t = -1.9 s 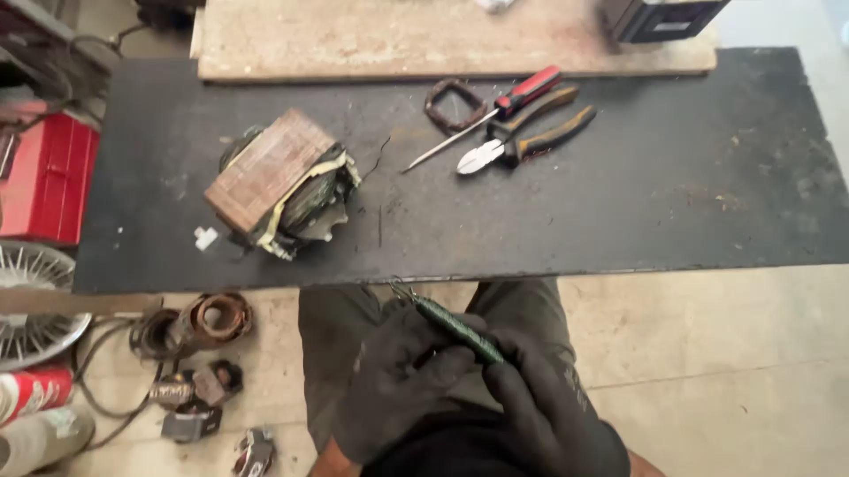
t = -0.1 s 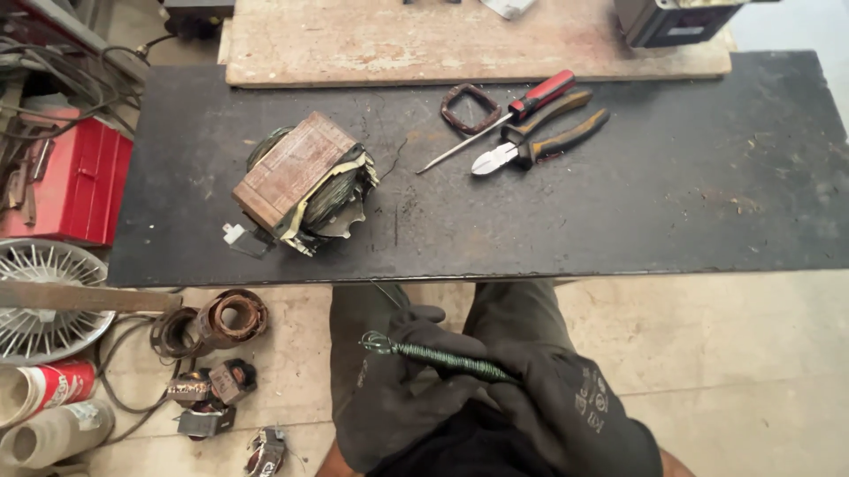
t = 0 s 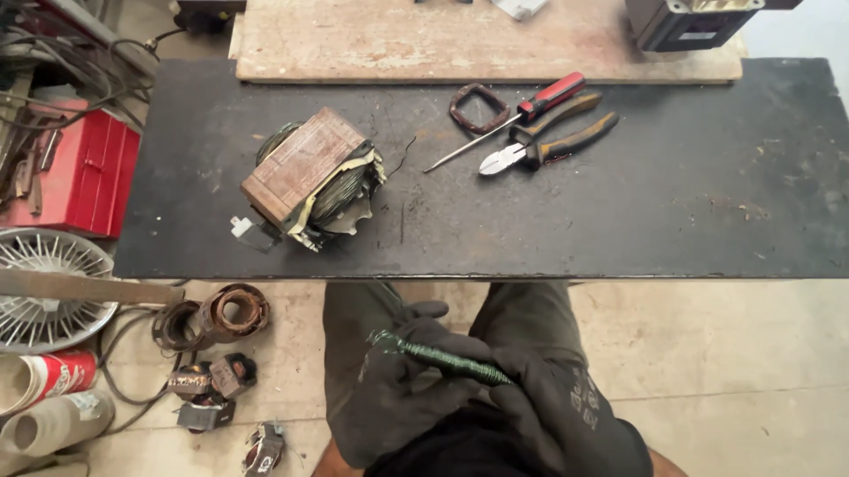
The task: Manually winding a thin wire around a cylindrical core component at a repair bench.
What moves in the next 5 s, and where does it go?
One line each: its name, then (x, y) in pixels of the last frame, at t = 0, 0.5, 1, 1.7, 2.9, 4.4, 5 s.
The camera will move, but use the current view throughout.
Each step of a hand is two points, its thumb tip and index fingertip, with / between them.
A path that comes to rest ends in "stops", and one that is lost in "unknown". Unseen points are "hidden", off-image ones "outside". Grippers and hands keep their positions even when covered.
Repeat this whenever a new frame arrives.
green wire-wound cylindrical core: (444, 359) (440, 342) (436, 321) (426, 323) (412, 315) (407, 312) (409, 293)
left hand: (480, 382)/(484, 354) (453, 371)/(463, 349) (440, 343)/(456, 324) (427, 354)/(435, 336) (425, 344)/(435, 324) (400, 337)/(409, 328) (407, 325)/(403, 312)
right hand: (500, 389)/(475, 352) (481, 359)/(470, 396) (451, 373)/(445, 337) (456, 336)/(483, 372) (443, 346)/(418, 331) (419, 322)/(453, 365) (427, 336)/(420, 294)

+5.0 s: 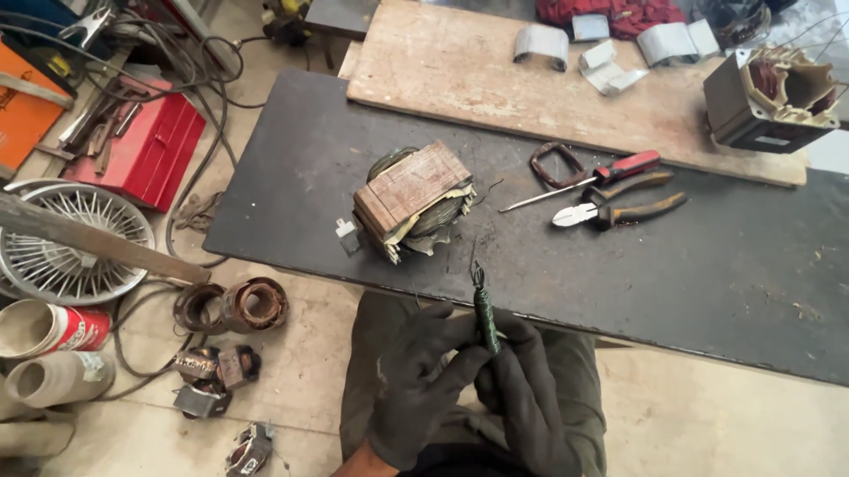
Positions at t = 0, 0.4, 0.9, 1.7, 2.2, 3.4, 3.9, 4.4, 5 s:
green wire-wound cylindrical core: (486, 318) (482, 318) (491, 319) (542, 332) (489, 255) hidden hidden outside outside
right hand: (495, 362)/(488, 322) (507, 341)/(479, 336) (505, 330)/(479, 327) (523, 352)/(512, 336) (497, 260)/(495, 241) unknown

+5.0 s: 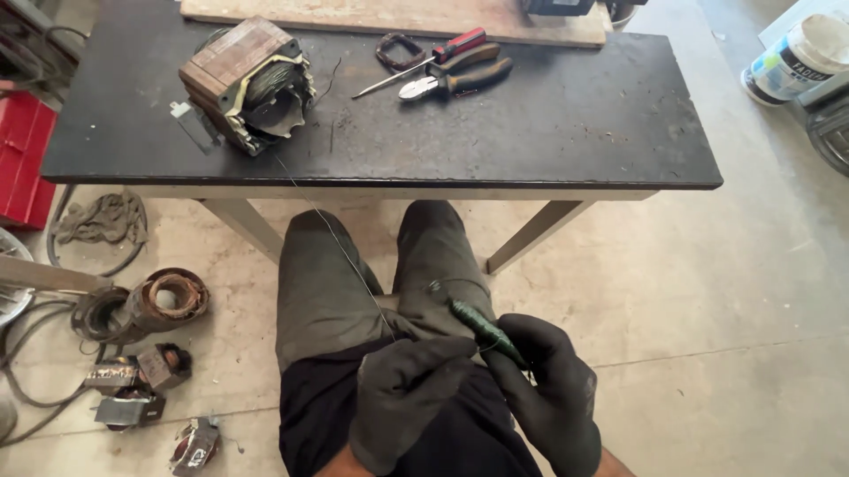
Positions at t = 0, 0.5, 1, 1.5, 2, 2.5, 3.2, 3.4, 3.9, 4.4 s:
green wire-wound cylindrical core: (484, 327) (463, 334) (441, 343) (428, 336) (427, 354) (413, 331) (415, 350) (448, 347) (460, 284) (457, 292)
left hand: (467, 365)/(467, 348) (458, 364)/(464, 350) (449, 370)/(441, 320) (434, 365)/(431, 389) (441, 375)/(442, 367) (443, 378)/(432, 323) (422, 374)/(412, 393) (433, 373)/(427, 361) (437, 361)/(430, 320) (374, 380)/(395, 327)
right hand: (491, 352)/(507, 324) (496, 365)/(483, 356) (480, 362)/(479, 395) (465, 378)/(450, 347) (452, 358)/(461, 388) (438, 364)/(436, 332) (455, 356)/(415, 352) (454, 364)/(434, 350) (439, 306)/(427, 300) (433, 303)/(448, 331)

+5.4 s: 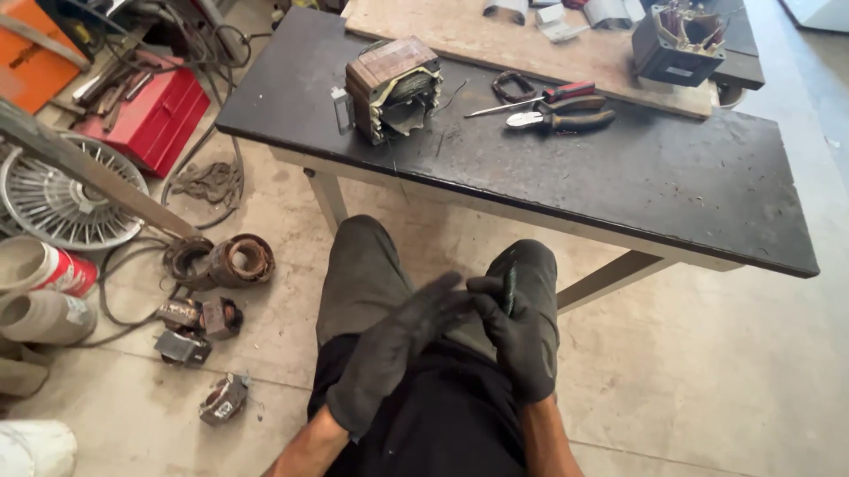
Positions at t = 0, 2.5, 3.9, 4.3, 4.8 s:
green wire-wound cylindrical core: (511, 289) (487, 258) (520, 264) (489, 253) (472, 277)
left hand: (435, 318)/(459, 285) (479, 271)/(482, 264) (538, 265)/(545, 262) (496, 268)/(503, 260) (478, 275)/(486, 267)
right hand: (473, 298)/(467, 292) (491, 267)/(500, 245) (544, 274)/(539, 316) (519, 274)/(497, 251) (496, 298)/(487, 330)

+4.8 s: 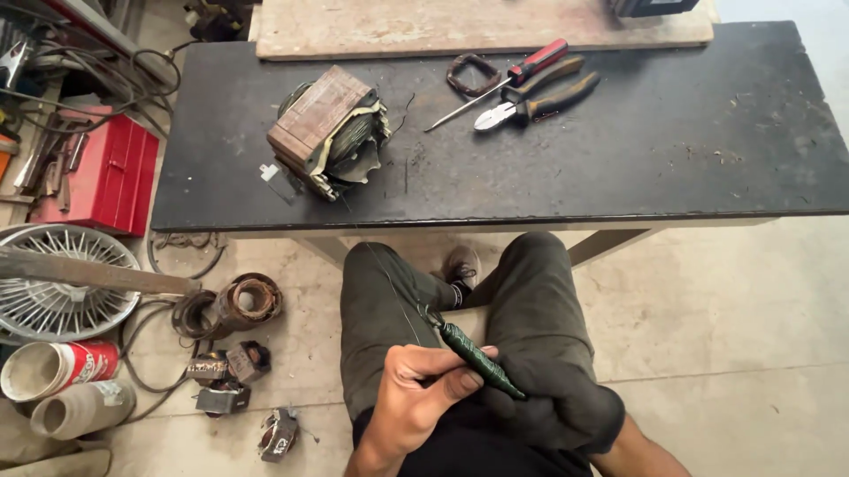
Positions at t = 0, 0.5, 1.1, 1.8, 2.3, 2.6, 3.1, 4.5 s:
green wire-wound cylindrical core: (478, 358) (456, 329) (456, 319) (448, 310) (459, 322) (445, 308) (449, 316) (438, 311)
left hand: (483, 376)/(490, 357) (465, 349)/(472, 328) (459, 329)/(466, 319) (451, 323)/(457, 315) (454, 330)/(466, 319) (443, 317)/(453, 300) (444, 323)/(456, 310) (442, 332)/(450, 326)
right hand: (510, 363)/(508, 403) (499, 351)/(473, 346) (491, 349)/(474, 319) (476, 327)/(470, 341) (477, 334)/(503, 368) (470, 334)/(453, 308) (466, 324)/(491, 364) (471, 329)/(468, 356)

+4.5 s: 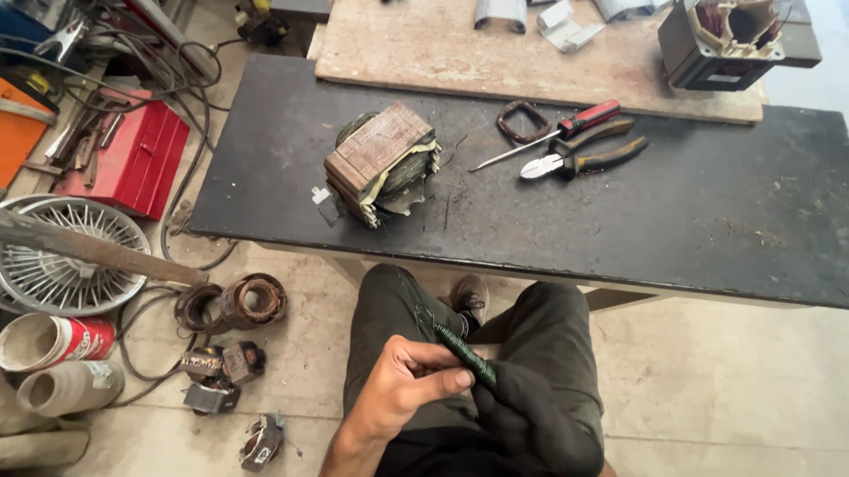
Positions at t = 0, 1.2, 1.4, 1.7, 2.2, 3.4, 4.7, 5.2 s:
green wire-wound cylindrical core: (464, 354) (464, 341) (454, 325) (459, 333) (456, 342) (477, 418) (513, 471) hidden
left hand: (470, 379)/(478, 373) (462, 355)/(473, 336) (460, 346)/(469, 329) (460, 352)/(469, 343) (456, 359)/(466, 339) (509, 455)/(511, 423) outside outside/(472, 435)
right hand: (494, 376)/(488, 403) (476, 342)/(482, 392) (482, 355)/(462, 345) (485, 351)/(480, 377) (462, 344)/(495, 390) (536, 425)/(519, 429) outside/(520, 438) unknown

